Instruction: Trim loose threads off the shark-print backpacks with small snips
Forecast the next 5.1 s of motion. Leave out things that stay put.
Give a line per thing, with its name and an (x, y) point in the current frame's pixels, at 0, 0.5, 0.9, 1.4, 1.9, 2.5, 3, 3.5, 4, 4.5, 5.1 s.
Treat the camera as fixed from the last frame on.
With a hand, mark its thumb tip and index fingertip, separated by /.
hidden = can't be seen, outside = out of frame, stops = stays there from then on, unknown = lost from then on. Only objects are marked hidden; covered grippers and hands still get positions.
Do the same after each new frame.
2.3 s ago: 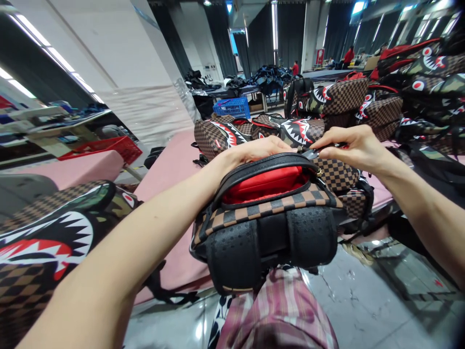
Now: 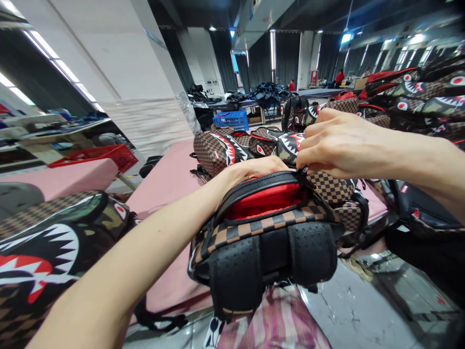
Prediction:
small black thread snips: (302, 172) (302, 171) (302, 167) (310, 170) (315, 176) (319, 172) (318, 170) (342, 170) (315, 167) stops
right hand: (302, 171)/(309, 174) (305, 166)/(309, 171) (300, 167)/(304, 172) (313, 180)/(307, 177) (311, 187)/(303, 176) (317, 173)/(308, 173) (318, 174)/(309, 171) (337, 179)/(329, 170) (318, 175)/(304, 168) (314, 178)/(301, 175) (315, 176)/(302, 174)

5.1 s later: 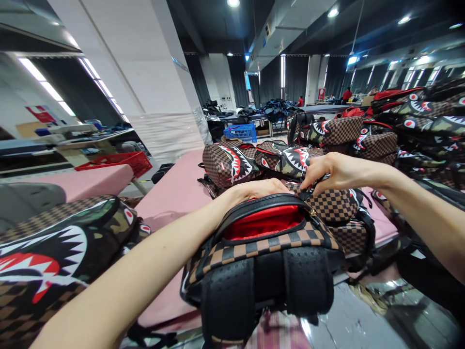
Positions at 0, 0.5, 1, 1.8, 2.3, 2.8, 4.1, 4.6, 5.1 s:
checkered shark-print backpack: (263, 256) (263, 256) (263, 255) (259, 264) (251, 260) (252, 249) (254, 245) stops
small black thread snips: (313, 186) (315, 187) (311, 190) (325, 218) (316, 229) (329, 193) (298, 174) (301, 173) (298, 179)
left hand: (294, 200)/(291, 204) (295, 200)/(294, 203) (296, 199)/(292, 204) (292, 204)/(296, 208) (279, 195)/(283, 198) (280, 190)/(282, 194) (277, 191)/(275, 194) (281, 193)/(278, 196) (279, 194)/(277, 197)
right hand: (311, 196)/(300, 192) (316, 197)/(302, 191) (313, 199)/(301, 194) (306, 226)/(300, 210) (304, 224)/(292, 209) (316, 200)/(318, 176) (292, 185)/(286, 183) (296, 183)/(293, 180) (294, 183)/(294, 184)

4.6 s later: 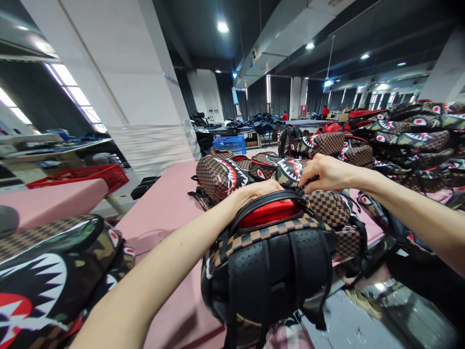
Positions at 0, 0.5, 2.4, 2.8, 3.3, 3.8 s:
checkered shark-print backpack: (269, 252) (267, 253) (271, 260) (267, 272) (270, 268) (277, 279)
small black thread snips: (307, 183) (306, 188) (345, 189) (294, 194) (275, 187) (289, 200)
left hand: (290, 202)/(287, 204) (288, 202)/(286, 205) (295, 202)/(286, 204) (253, 208)/(241, 215) (236, 217)/(239, 220) (240, 246)/(250, 240)
right hand: (304, 192)/(300, 190) (303, 192)/(302, 192) (326, 194)/(318, 194) (280, 204)/(278, 208) (260, 200)/(268, 209) (271, 209)/(269, 214)

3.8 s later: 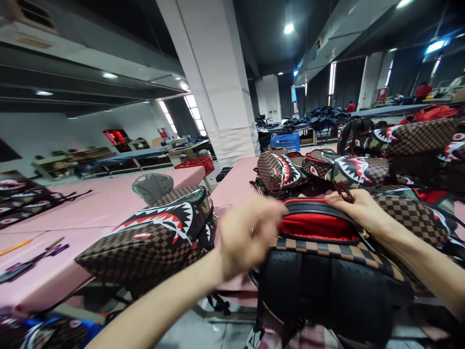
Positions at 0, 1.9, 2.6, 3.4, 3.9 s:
checkered shark-print backpack: (323, 264) outside outside (284, 271) (290, 252)
small black thread snips: (344, 194) outside outside (366, 181) (347, 222)
left hand: (295, 217)/(301, 219) outside unknown
right hand: (323, 200)/(320, 204) (387, 322)/(377, 313) outside/(393, 347) (332, 181)/(323, 187) (327, 217)/(325, 208)

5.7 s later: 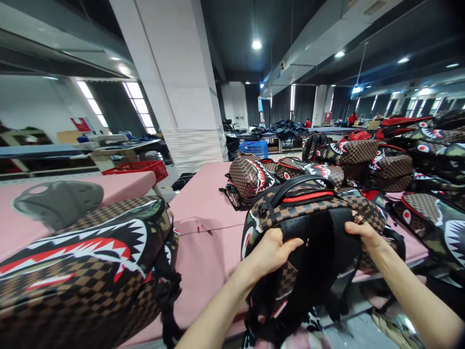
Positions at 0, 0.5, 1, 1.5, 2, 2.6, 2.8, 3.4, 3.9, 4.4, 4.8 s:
checkered shark-print backpack: (302, 254) (301, 264) (301, 253) (300, 253) (299, 253) (301, 254) (299, 255) (298, 256) (297, 254) stops
small black thread snips: (359, 219) hidden hidden hidden hidden hidden hidden (305, 235) (331, 232) (321, 222) (389, 223)
left hand: (302, 241)/(305, 237) (296, 239)/(300, 238) (294, 238)/(297, 229) (293, 238)/(298, 228) (293, 236)/(297, 230) (293, 238)/(295, 236) (293, 237)/(295, 233) (293, 239)/(295, 236) (291, 236)/(294, 230) (291, 237)/(295, 227) (289, 233)/(291, 233)
right hand: (341, 227)/(331, 224) (350, 230)/(366, 209) (325, 213)/(318, 210) (319, 210)/(308, 210) (318, 203)/(312, 201) (307, 207)/(305, 210) (307, 209)/(305, 208) (296, 215)/(296, 219) (325, 233)/(319, 217) (317, 220)/(318, 218) (359, 225)/(363, 222)

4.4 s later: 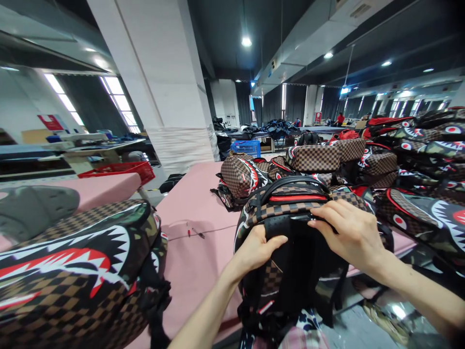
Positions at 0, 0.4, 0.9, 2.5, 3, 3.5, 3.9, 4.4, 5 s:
checkered shark-print backpack: (292, 252) (295, 250) (315, 262) (277, 302) (278, 305) (279, 303) (278, 301) (281, 299) (285, 298)
small black thread snips: (317, 220) (383, 218) (431, 271) (260, 304) outside (270, 306) (261, 332) (320, 297) (325, 296)
left hand: (287, 237)/(290, 226) (285, 233)/(286, 232) (287, 266)/(294, 252) (258, 282)/(274, 289) (256, 286)/(275, 293) (256, 285)/(273, 289) (257, 285)/(274, 293) (309, 312)/(309, 300) (301, 297)/(304, 309)
right hand: (313, 219)/(313, 216) (355, 221)/(358, 218) (365, 257)/(355, 257) (263, 300)/(258, 298) outside (272, 303)/(261, 295) (264, 339)/(254, 347) (310, 302)/(315, 308) (313, 303)/(314, 301)

